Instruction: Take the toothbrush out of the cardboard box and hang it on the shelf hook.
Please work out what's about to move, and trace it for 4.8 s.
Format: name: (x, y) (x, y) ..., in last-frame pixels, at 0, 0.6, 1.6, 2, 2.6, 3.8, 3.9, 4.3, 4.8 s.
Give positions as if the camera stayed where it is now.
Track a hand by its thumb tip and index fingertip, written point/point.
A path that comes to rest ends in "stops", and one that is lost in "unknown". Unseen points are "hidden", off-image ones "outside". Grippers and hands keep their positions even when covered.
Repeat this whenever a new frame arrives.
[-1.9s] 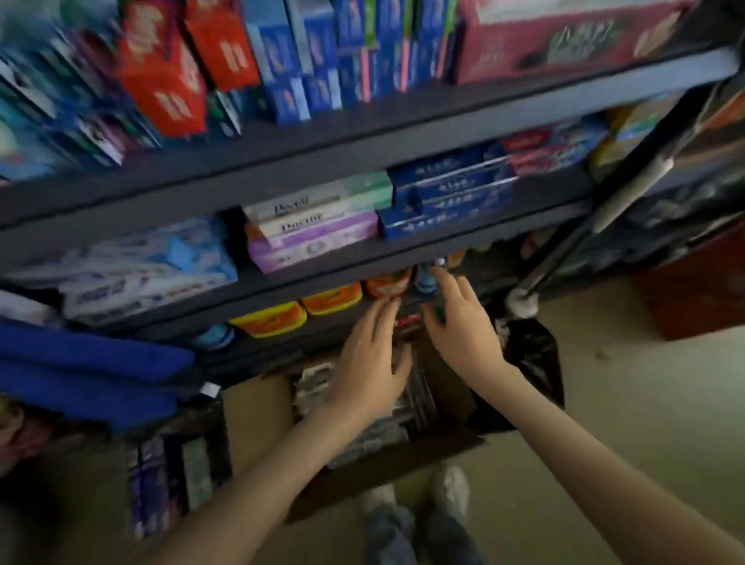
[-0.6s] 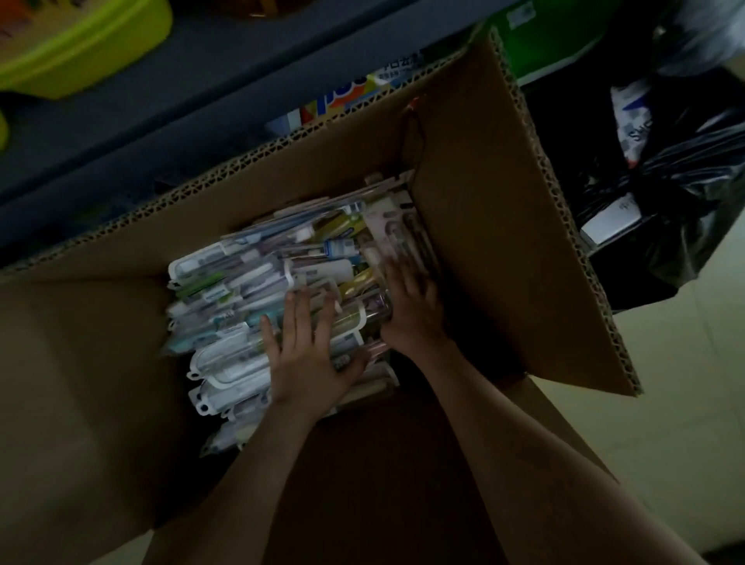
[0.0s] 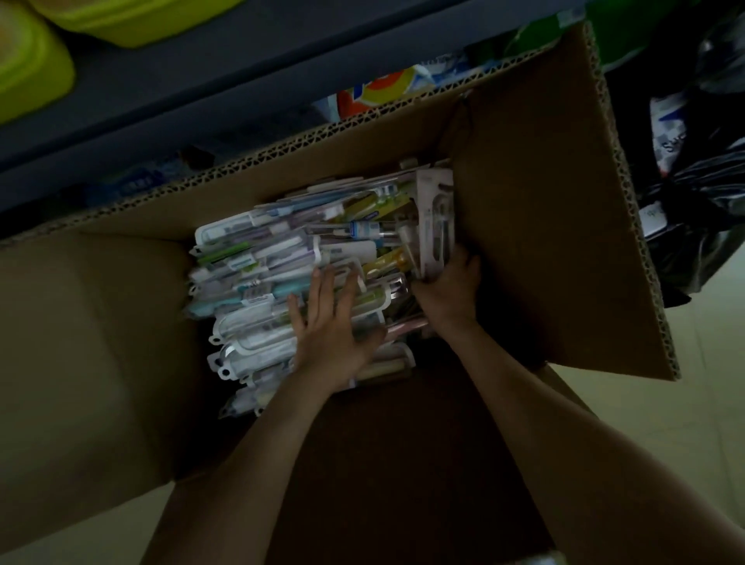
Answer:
brown toothbrush in beige blister pack: (435, 231) (277, 296) (284, 325) (293, 329) (288, 327) (237, 408) (119, 558) hidden hidden
grey toothbrush in lilac blister pack: hidden hidden (343, 198) (323, 202) (324, 219) (361, 332) (368, 537) hidden hidden
left hand: (387, 317)/(354, 264) (301, 300)/(298, 288) (284, 313)/(281, 311) (286, 311)/(284, 315) (288, 318)/(285, 316) (244, 395)/(250, 378) (123, 546)/(150, 490) unknown
right hand: (411, 278)/(453, 245) (314, 321)/(332, 249) (371, 252)/(368, 192) (344, 233)/(347, 185) (352, 252)/(324, 196) (364, 376)/(369, 242) (372, 500)/(377, 247) unknown

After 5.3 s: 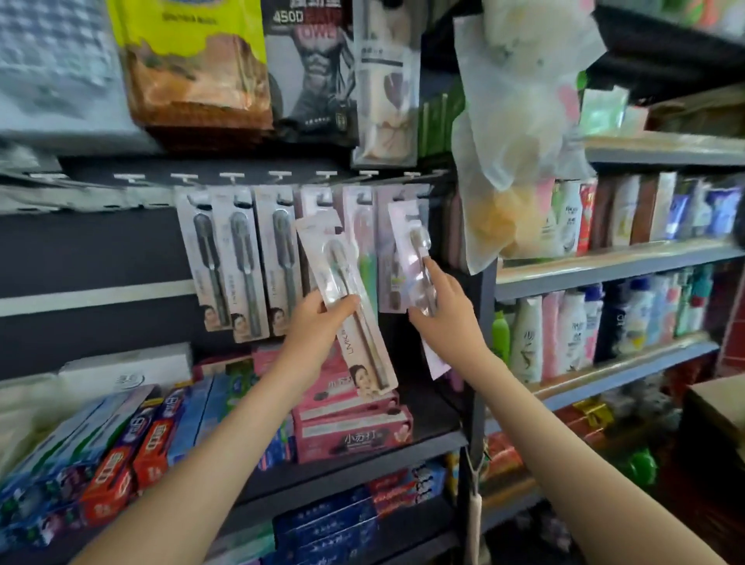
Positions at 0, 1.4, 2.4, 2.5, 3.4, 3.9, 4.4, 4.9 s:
brown toothbrush in beige blister pack: (347, 303) (355, 286) (180, 260) (188, 257) (157, 268) hidden hidden hidden
grey toothbrush in lilac blister pack: (419, 285) (428, 245) (371, 242) (371, 242) hidden hidden hidden hidden
left hand: (360, 293)/(359, 288) (359, 278)/(359, 269) (148, 256)/(136, 224) (128, 250)/(109, 209) (141, 396)/(129, 350) outside outside outside
right hand: (416, 305)/(427, 253) (416, 255)/(436, 226) (185, 292)/(202, 239) (193, 283)/(214, 232) (170, 404)/(191, 353) outside outside outside

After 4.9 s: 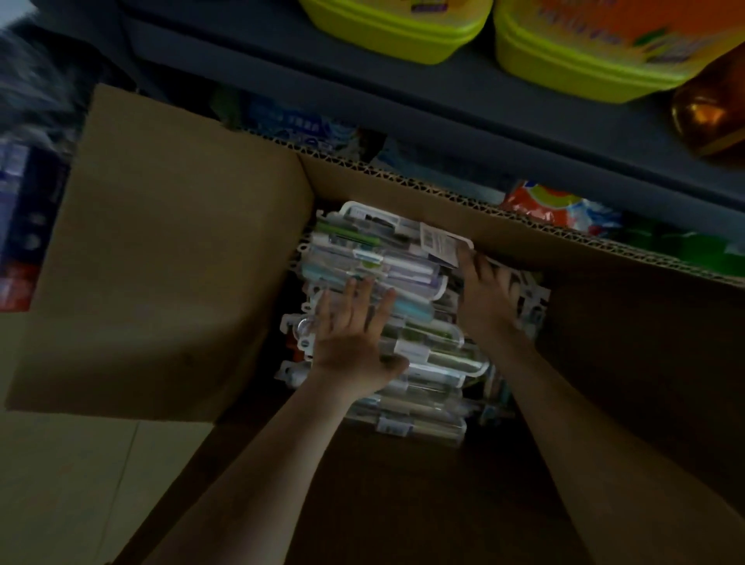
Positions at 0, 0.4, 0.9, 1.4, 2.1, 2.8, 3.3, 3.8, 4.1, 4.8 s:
blue toothbrush in pale blister pack: hidden hidden hidden hidden (370, 327) (368, 343) (344, 314) (357, 332) (397, 356) (331, 333)
pink toothbrush in pink and teal pack: hidden hidden hidden hidden hidden (451, 263) (410, 343) (418, 318) (432, 298) (406, 335)
left hand: (408, 350)/(388, 278) (435, 303)/(445, 244) (436, 308)/(435, 260) (394, 359)/(408, 334) (379, 335)/(377, 288) (372, 357)/(368, 302) (354, 337)/(318, 305) (376, 332)/(339, 323) (422, 339)/(404, 349) (348, 324)/(315, 330)
right hand: (466, 293)/(467, 239) (456, 314)/(445, 263) (453, 298)/(473, 248) (427, 357)/(417, 328) (448, 310)/(462, 274) (515, 298)/(506, 289) (463, 349)/(428, 304) (455, 322)/(469, 315) (411, 308)/(456, 289) (417, 392)/(418, 311)

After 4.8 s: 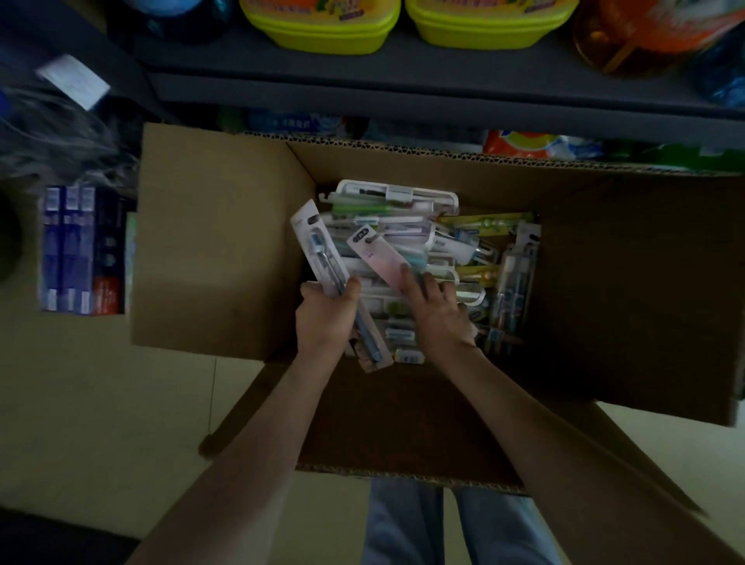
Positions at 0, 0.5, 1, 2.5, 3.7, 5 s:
blue toothbrush in pale blister pack: (341, 285) (180, 306) hidden hidden hidden hidden
pink toothbrush in pink and teal pack: (404, 280) (542, 288) hidden hidden hidden hidden
left hand: (352, 275)/(329, 286) (246, 336)/(165, 311) unknown
right hand: (422, 326)/(410, 258) (614, 424)/(617, 243) unknown

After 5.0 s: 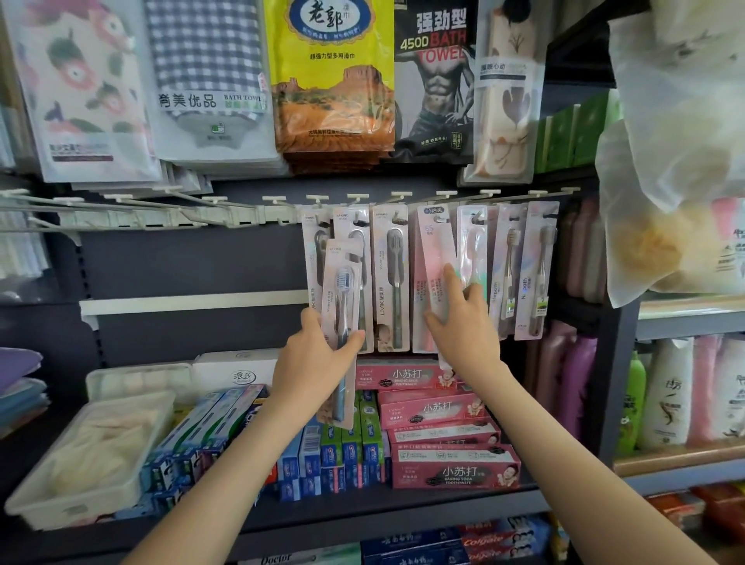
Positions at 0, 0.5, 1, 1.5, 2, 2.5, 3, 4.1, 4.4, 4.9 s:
blue toothbrush in pale blister pack: (341, 332) (350, 343) (366, 350) (340, 332) (327, 289) (335, 285) (319, 285) (302, 273) (304, 276) hidden
left hand: (360, 327)/(326, 327) (370, 343)/(332, 335) (373, 397)/(352, 335) (334, 387)/(326, 322) (277, 310)/(264, 274) (245, 239)/(226, 181) (245, 243)/(229, 192) (248, 281)/(230, 220) (249, 407)/(235, 355) outside
right hand: (427, 306)/(446, 262) (379, 317)/(395, 286) (369, 329)/(386, 289) (317, 322)/(354, 268) (307, 277)/(317, 222) (313, 280)/(329, 227) (304, 272)/(320, 222) (315, 287)/(333, 243) (290, 365)/(297, 321) outside

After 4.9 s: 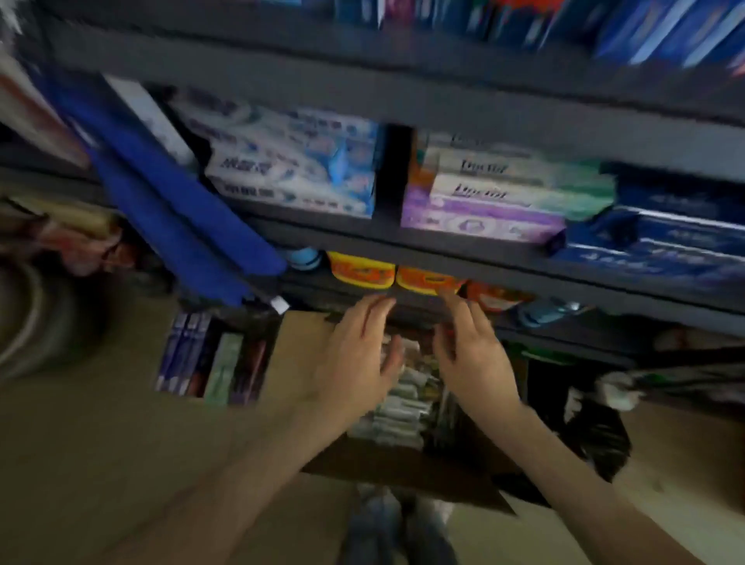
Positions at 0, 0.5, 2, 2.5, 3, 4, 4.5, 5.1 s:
green toothbrush in white plastic case: hidden hidden (352, 407) (367, 411) (364, 341) hidden hidden hidden
teal toothbrush in white plastic case: hidden hidden hidden (395, 405) (434, 335) hidden hidden hidden
left hand: (399, 330)/(393, 300) (358, 405)/(352, 374) (357, 402)/(353, 398) (374, 400)/(371, 391) (402, 330)/(387, 289) unknown
right hand: (435, 330)/(437, 288) (406, 402)/(410, 374) (395, 418)/(396, 397) (405, 433)/(405, 412) (404, 404)/(407, 331) unknown

